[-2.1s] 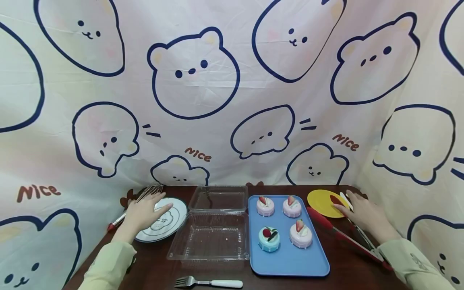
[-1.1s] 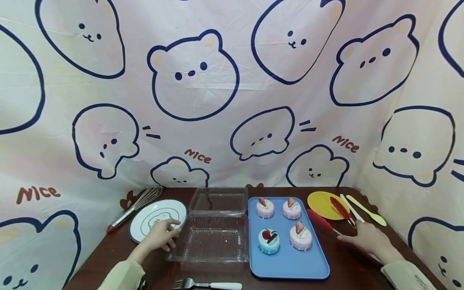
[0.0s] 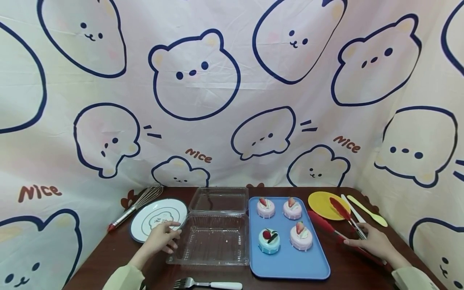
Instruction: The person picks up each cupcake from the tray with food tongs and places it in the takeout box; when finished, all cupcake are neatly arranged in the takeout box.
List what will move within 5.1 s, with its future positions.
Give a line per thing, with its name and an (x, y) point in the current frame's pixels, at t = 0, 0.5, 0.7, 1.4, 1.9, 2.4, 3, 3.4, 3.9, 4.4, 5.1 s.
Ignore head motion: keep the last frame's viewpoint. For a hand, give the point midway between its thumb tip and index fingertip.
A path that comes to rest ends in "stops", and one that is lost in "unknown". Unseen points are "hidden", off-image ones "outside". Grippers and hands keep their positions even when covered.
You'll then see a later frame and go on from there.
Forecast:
red-tipped metal food tongs: (343, 233) (342, 234) (343, 234) (351, 236) (345, 252) (339, 254) (339, 253) (334, 234) (289, 211) (239, 227) (224, 237)
pink strawberry cupcake: (301, 236) (301, 236) (301, 236) (301, 236) (301, 236) (301, 236) (302, 234) (295, 211) (253, 190) (204, 214) (198, 227)
right hand: (348, 233) (349, 231) (350, 230) (357, 233) (346, 246) (341, 248) (341, 248) (335, 230) (292, 208) (240, 223) (225, 231)

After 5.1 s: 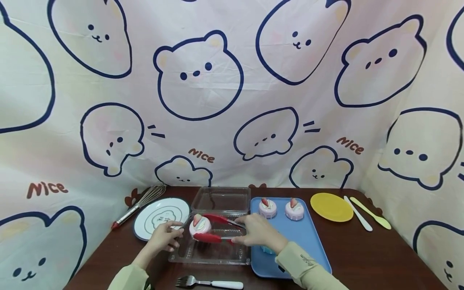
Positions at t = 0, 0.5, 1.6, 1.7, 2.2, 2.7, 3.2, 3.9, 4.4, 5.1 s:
red-tipped metal food tongs: (225, 236) (223, 236) (224, 239) (223, 239) (222, 240) (241, 223) (299, 236) (305, 256) stops
blue cupcake with cherry: (268, 250) (268, 250) (268, 250) (268, 250) (268, 250) (268, 250) (268, 250) (268, 250) (268, 250) (267, 232)
right hand: (227, 231) (225, 232) (225, 233) (224, 233) (224, 233) (246, 220) (302, 231) (309, 252) stops

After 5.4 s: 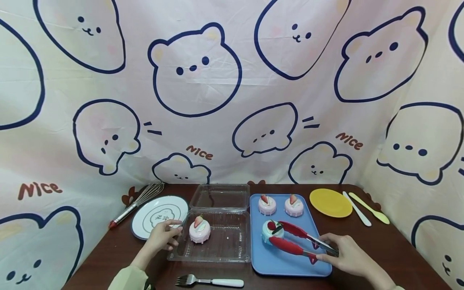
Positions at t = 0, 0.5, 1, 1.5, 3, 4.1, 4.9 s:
red-tipped metal food tongs: (308, 251) (303, 241) (286, 237) (261, 236) (237, 241) stops
blue cupcake with cherry: (273, 231) (267, 221) (248, 220) (222, 226) (205, 242) (205, 247) (207, 248)
right hand: (312, 248) (308, 240) (289, 234) (263, 231) (240, 233) stops

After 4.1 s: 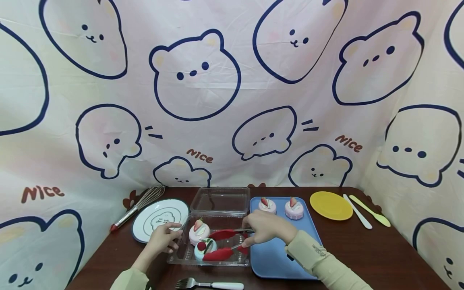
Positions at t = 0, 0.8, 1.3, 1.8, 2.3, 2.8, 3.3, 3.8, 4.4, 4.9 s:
red-tipped metal food tongs: (236, 246) (236, 246) (235, 247) (235, 244) (237, 243) (271, 222) (317, 209) (319, 219) (316, 222) (316, 222)
right hand: (237, 238) (238, 238) (236, 238) (237, 235) (239, 237) (272, 217) (322, 207) (324, 222) (321, 225) (321, 226)

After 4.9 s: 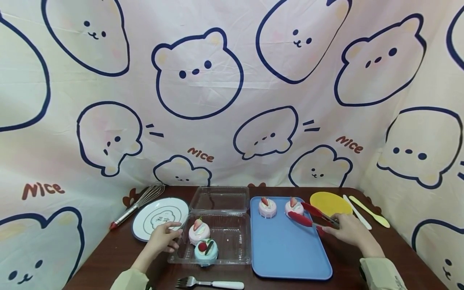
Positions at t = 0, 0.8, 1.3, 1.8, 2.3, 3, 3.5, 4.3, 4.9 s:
red-tipped metal food tongs: (317, 222) (319, 222) (304, 220) (275, 226) (254, 230) (249, 233) (249, 234) (246, 234) (245, 233)
pink strawberry cupcake: (294, 208) (293, 203) (272, 198) (241, 208) (223, 220) (220, 225) (220, 228) stops
right hand: (322, 226) (324, 224) (309, 219) (278, 222) (256, 226) (250, 229) stops

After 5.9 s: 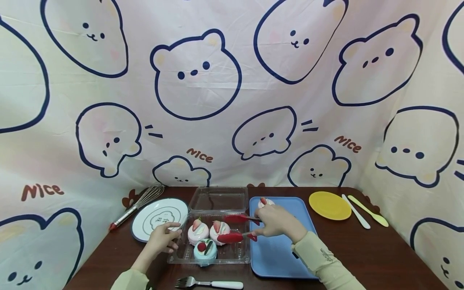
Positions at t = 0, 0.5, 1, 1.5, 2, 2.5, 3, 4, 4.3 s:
red-tipped metal food tongs: (247, 232) (247, 231) (275, 211) (289, 215) (287, 218) (287, 220) (289, 220) (279, 228) (272, 239)
pink strawberry cupcake: (266, 202) (266, 202) (266, 202) (266, 202) (266, 202) (266, 206) (267, 207) (247, 212) (239, 226)
right hand: (250, 229) (249, 226) (277, 208) (293, 213) (291, 216) (290, 218) (292, 220) (283, 226) (274, 234)

